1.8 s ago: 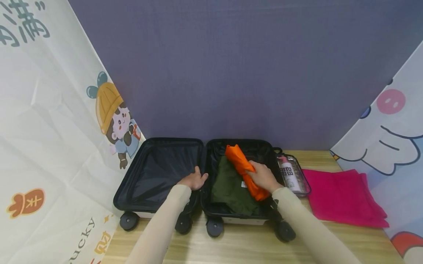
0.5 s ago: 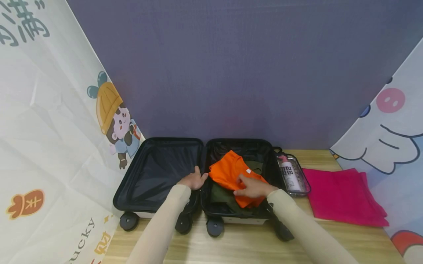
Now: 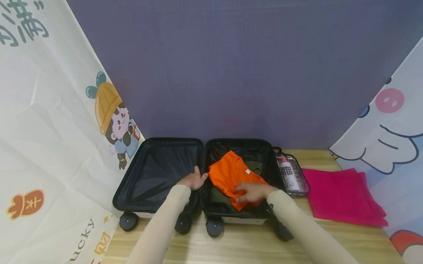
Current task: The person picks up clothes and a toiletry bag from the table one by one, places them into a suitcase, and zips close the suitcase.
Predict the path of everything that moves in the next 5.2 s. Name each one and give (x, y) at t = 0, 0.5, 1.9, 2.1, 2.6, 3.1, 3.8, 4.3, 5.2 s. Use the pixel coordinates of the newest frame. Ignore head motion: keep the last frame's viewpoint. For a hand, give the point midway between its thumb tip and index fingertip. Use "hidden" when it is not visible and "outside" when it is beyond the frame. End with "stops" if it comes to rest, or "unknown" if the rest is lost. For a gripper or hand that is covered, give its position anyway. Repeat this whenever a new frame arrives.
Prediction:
right hand: (237, 199) (237, 201) (258, 181) (268, 176) (307, 173) (321, 197) (316, 199) (317, 198) (322, 199)

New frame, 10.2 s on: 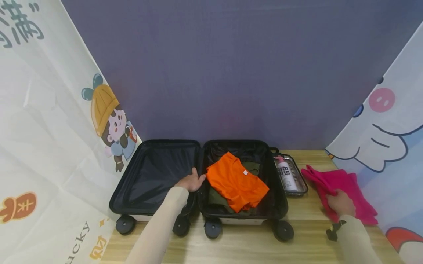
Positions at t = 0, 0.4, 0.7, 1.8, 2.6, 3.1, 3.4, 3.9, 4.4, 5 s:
magenta folded shirt: (339, 191) (338, 190) (337, 190) (325, 183) (327, 182) (327, 181) (328, 179) (326, 173) (323, 171) (317, 168)
right hand: (336, 196) (336, 195) (337, 193) (339, 181) (344, 173) (345, 171) (346, 170) (346, 163) (342, 160) (335, 156)

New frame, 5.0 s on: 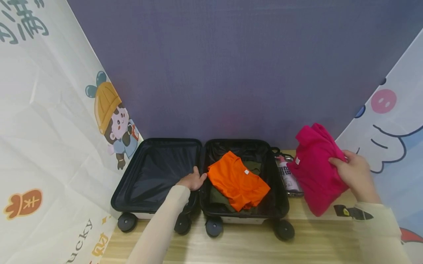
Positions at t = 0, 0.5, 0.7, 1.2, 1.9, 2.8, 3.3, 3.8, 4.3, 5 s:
magenta folded shirt: (319, 168) (316, 165) (314, 163) (308, 159) (300, 156) (284, 154) (281, 156) (280, 158) (277, 160) (266, 163)
right hand: (336, 157) (334, 154) (332, 152) (326, 147) (315, 144) (300, 142) (296, 145) (295, 148) (289, 152) (275, 157)

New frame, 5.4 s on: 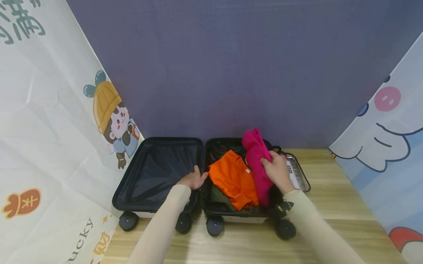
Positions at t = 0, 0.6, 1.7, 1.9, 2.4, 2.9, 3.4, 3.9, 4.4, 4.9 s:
magenta folded shirt: (258, 166) (248, 174) (240, 179) stops
right hand: (266, 159) (248, 167) (228, 186) (227, 191) (227, 201) (232, 195) (262, 168) (298, 174) (295, 179) (293, 180)

